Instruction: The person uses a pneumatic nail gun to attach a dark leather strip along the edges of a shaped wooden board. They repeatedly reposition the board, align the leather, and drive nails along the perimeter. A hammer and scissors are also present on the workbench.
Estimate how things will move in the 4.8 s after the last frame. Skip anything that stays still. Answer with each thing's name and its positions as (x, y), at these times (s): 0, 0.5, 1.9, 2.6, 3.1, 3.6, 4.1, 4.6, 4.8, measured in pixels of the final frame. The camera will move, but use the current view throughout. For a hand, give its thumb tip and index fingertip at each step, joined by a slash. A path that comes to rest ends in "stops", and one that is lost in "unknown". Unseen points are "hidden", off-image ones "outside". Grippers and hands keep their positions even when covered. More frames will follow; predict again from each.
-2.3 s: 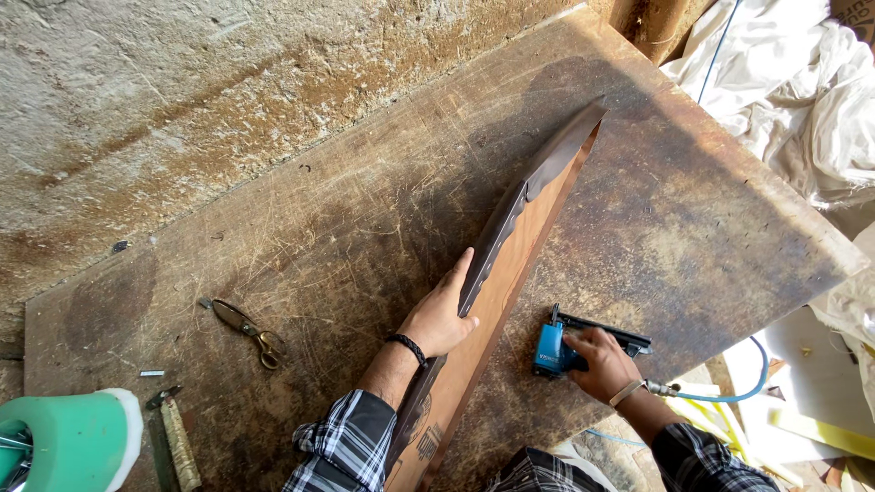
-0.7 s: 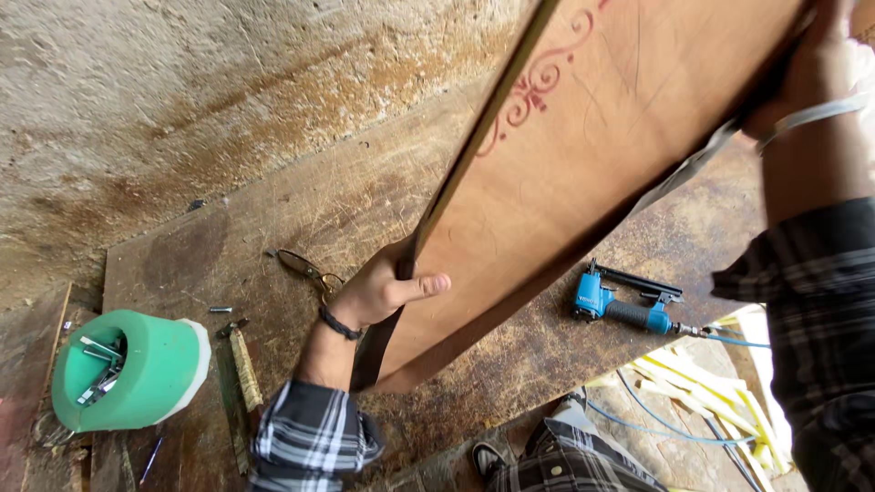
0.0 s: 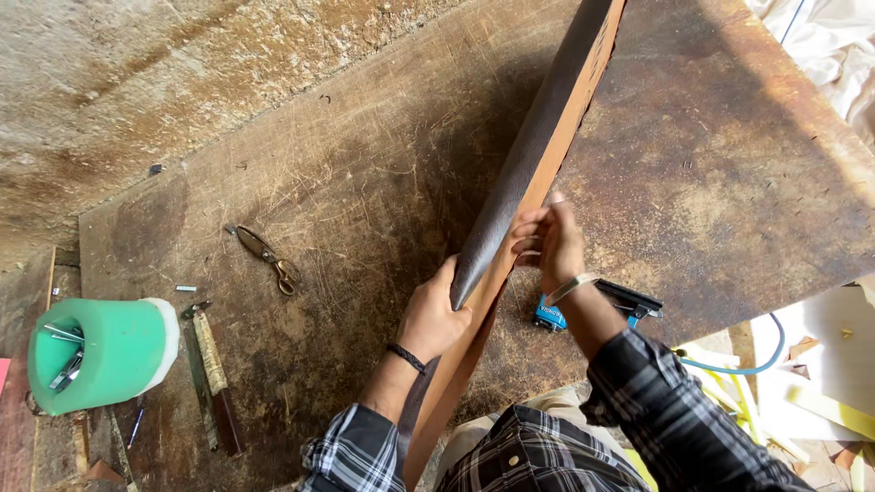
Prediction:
wooden board with dark leather edging: (509, 239) (505, 210) (498, 227) (507, 226) (531, 205) (539, 197) (532, 174) (526, 193) (521, 202)
blue pneumatic staple gun: (602, 307) (602, 307) (564, 232) (574, 248) (606, 266) stops
left hand: (465, 305)/(461, 250) (464, 224)/(484, 209) (482, 247)/(457, 201) (473, 281)/(459, 227) (536, 209)/(524, 159) (546, 248)/(510, 184) (557, 83)/(550, 47) (557, 103)/(546, 48) (554, 101)/(549, 34)
right hand: (556, 195)/(525, 221) (506, 209)/(495, 230) (565, 262)/(568, 246) (569, 274)/(584, 250) (572, 233)/(582, 222) (602, 75)/(581, 96) (583, 95)/(566, 101) (552, 200)/(569, 218) (568, 312)/(601, 260)

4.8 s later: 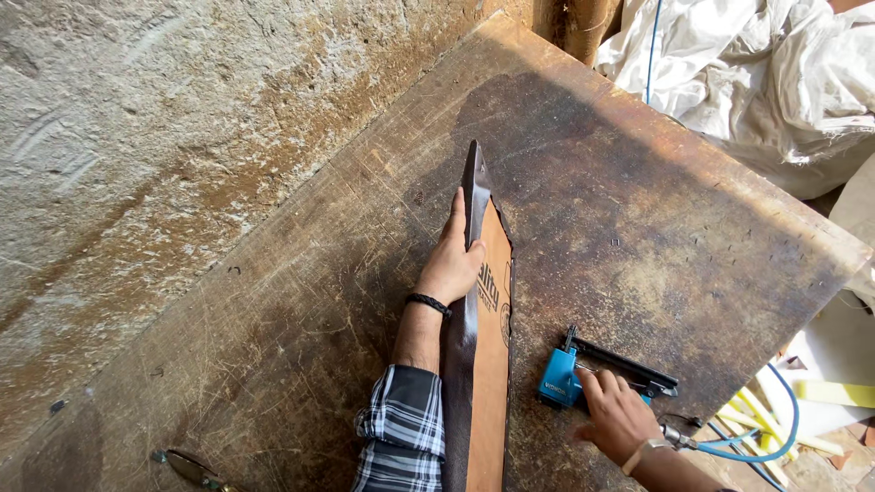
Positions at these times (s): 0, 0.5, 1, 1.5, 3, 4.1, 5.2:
wooden board with dark leather edging: (481, 355) (478, 353) (477, 358) (480, 358) (488, 373) (486, 390) (444, 452)
blue pneumatic staple gun: (595, 380) (559, 220) (543, 203) (536, 258) (546, 331) (544, 352) outside
left hand: (479, 239)/(452, 179) (480, 253)/(453, 193) (478, 260)/(452, 198) (483, 291)/(450, 223) (467, 364)/(455, 290) (485, 381)/(455, 306) outside
right hand: (571, 438)/(582, 364) (552, 246)/(559, 236) (542, 234)/(547, 220) (547, 294)/(550, 278) (557, 366)/(571, 349) (546, 383)/(558, 361) (419, 489)/(414, 485)

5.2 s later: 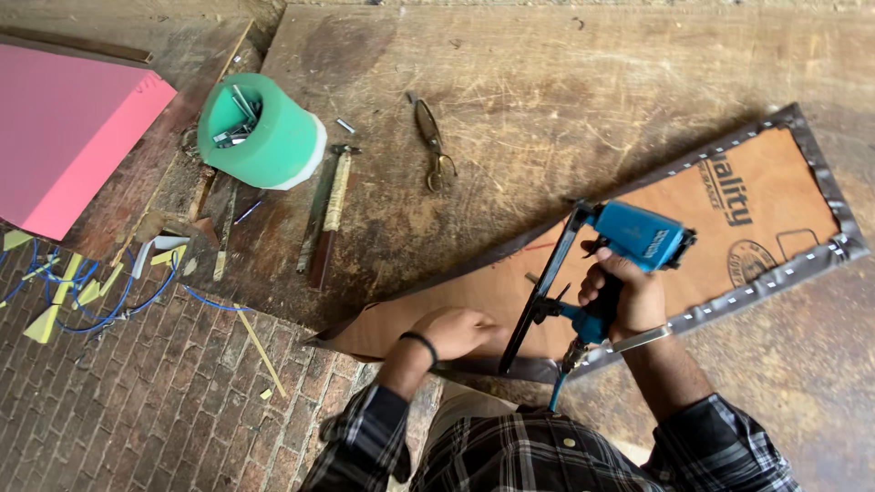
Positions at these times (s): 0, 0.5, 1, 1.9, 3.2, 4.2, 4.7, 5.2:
wooden board with dark leather edging: (595, 267) (562, 248) (562, 248) (562, 248) (562, 248) (562, 248) (583, 265) (693, 287)
blue pneumatic staple gun: (608, 267) (440, 245) (457, 265) (473, 264) (671, 384) (566, 288) (624, 338) (725, 361)
small strip of staples: (410, 96) (410, 96) (410, 96) (416, 100) (650, 352) hidden hidden hidden
left hand: (503, 332)/(491, 322) (364, 214)/(366, 206) (387, 135)/(392, 136) (434, 107)/(433, 98) (640, 339)/(636, 309) (519, 255)/(529, 296) (515, 265)/(508, 237) (571, 334)/(598, 258)
right hand: (598, 253)/(587, 251) (430, 262)/(453, 262) (446, 275)/(465, 277) (455, 272)/(472, 281) (692, 399)/(665, 362) (571, 286)/(559, 262) (599, 355)/(627, 342) (680, 349)/(728, 330)

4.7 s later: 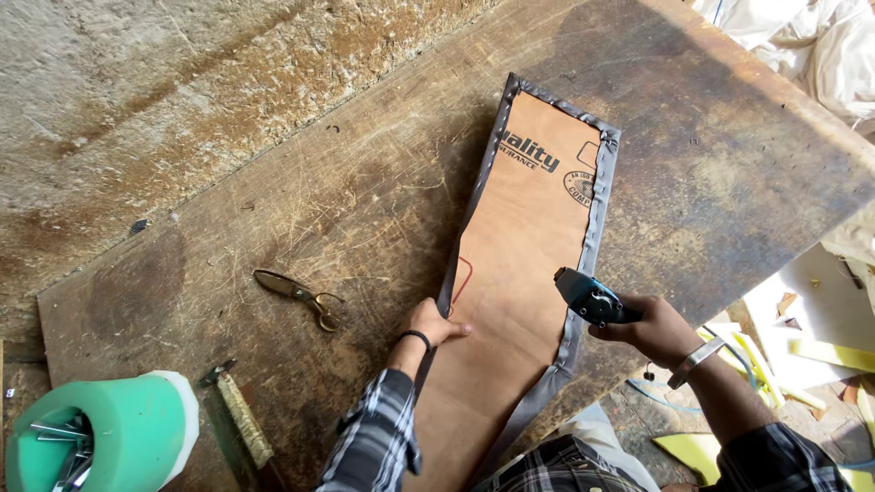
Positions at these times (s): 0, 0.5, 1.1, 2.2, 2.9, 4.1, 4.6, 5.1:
wooden board with dark leather edging: (513, 280) (606, 231) (601, 223) (592, 221) (581, 215) (584, 237) (584, 241) (579, 234)
blue pneumatic staple gun: (596, 302) (650, 257) (688, 238) (637, 253) (683, 149) (647, 220) (643, 271) (632, 290)
left hand: (471, 328)/(442, 312) (581, 337)/(533, 268) (594, 249)/(573, 216) (594, 216)/(585, 149) (578, 215)/(568, 153) (567, 274)/(553, 210) (571, 338)/(561, 236) (545, 333)/(536, 250)
right hand: (595, 330)/(596, 302) (620, 274)/(629, 237) (635, 189)/(614, 197) (612, 278)/(633, 239) (663, 168)/(668, 172) (648, 247)/(653, 242) (637, 305)/(643, 295) (634, 321)/(651, 318)

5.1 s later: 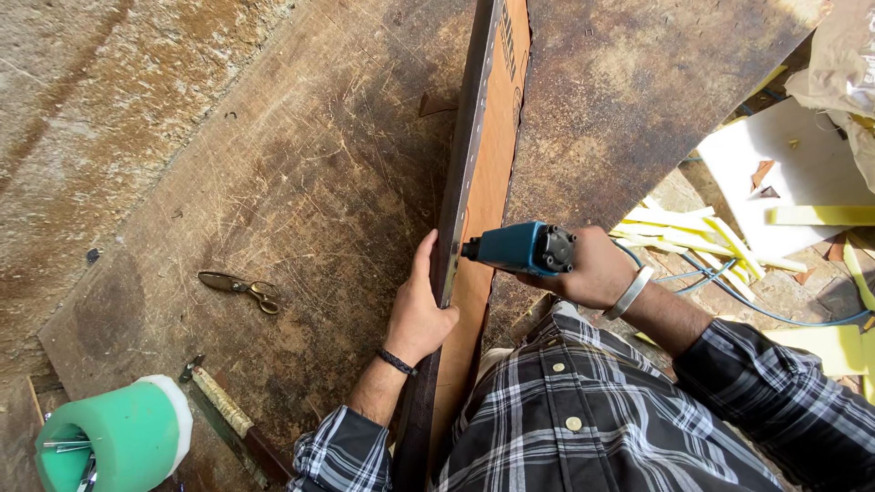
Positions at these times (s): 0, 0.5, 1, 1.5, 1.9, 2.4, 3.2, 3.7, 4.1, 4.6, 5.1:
wooden board with dark leather edging: (468, 205) (487, 182) (491, 183) (498, 183) (499, 177) (520, 153) (509, 159) (512, 169) (502, 180) (500, 182) (508, 173)
blue pneumatic staple gun: (522, 251) (598, 193) (602, 193) (602, 193) (602, 193) (602, 193) (589, 166) (523, 175) (514, 243) (507, 251) (479, 266)
left hand: (452, 307)/(428, 230) (481, 144)/(466, 86) (456, 244)/(466, 207) (469, 243)/(477, 203) (479, 225)/(470, 187) (524, 163)/(499, 118) (481, 209)/(450, 163) (494, 221)/(460, 167) (437, 289)/(459, 250) (485, 289)/(459, 237) (491, 298)/(453, 237)
right hand: (529, 281)/(552, 273) (569, 214)/(575, 174) (504, 155)/(498, 184) (529, 167)/(508, 186) (527, 147)/(506, 161) (544, 145)/(521, 152) (594, 191)/(607, 184) (537, 199)/(552, 199) (539, 265)/(555, 248) (540, 275)/(552, 266) (512, 285)/(531, 282)

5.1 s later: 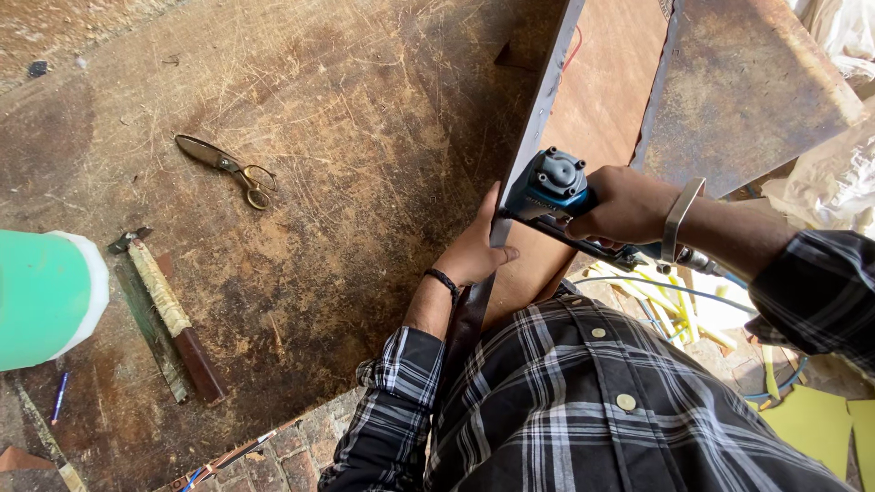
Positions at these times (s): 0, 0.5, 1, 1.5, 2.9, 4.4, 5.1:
wooden board with dark leather edging: (581, 130) (533, 146) (538, 141) (532, 148) (528, 145) (560, 91) (571, 87)
blue pneumatic staple gun: (561, 194) (513, 250) (484, 216) (458, 244) (464, 220) (699, 153) (739, 126)
left hand: (516, 252)/(494, 180) (443, 286)/(452, 248) (470, 280)/(463, 237) (475, 283)/(464, 227) (423, 306)/(450, 283) (470, 242)/(429, 193) (486, 231)/(438, 192)
right hand: (567, 232)/(584, 234) (526, 283)/(542, 274) (504, 251)/(521, 256) (480, 276)/(497, 274) (482, 250)/(503, 255) (682, 188)/(680, 152) (624, 101)/(621, 53)

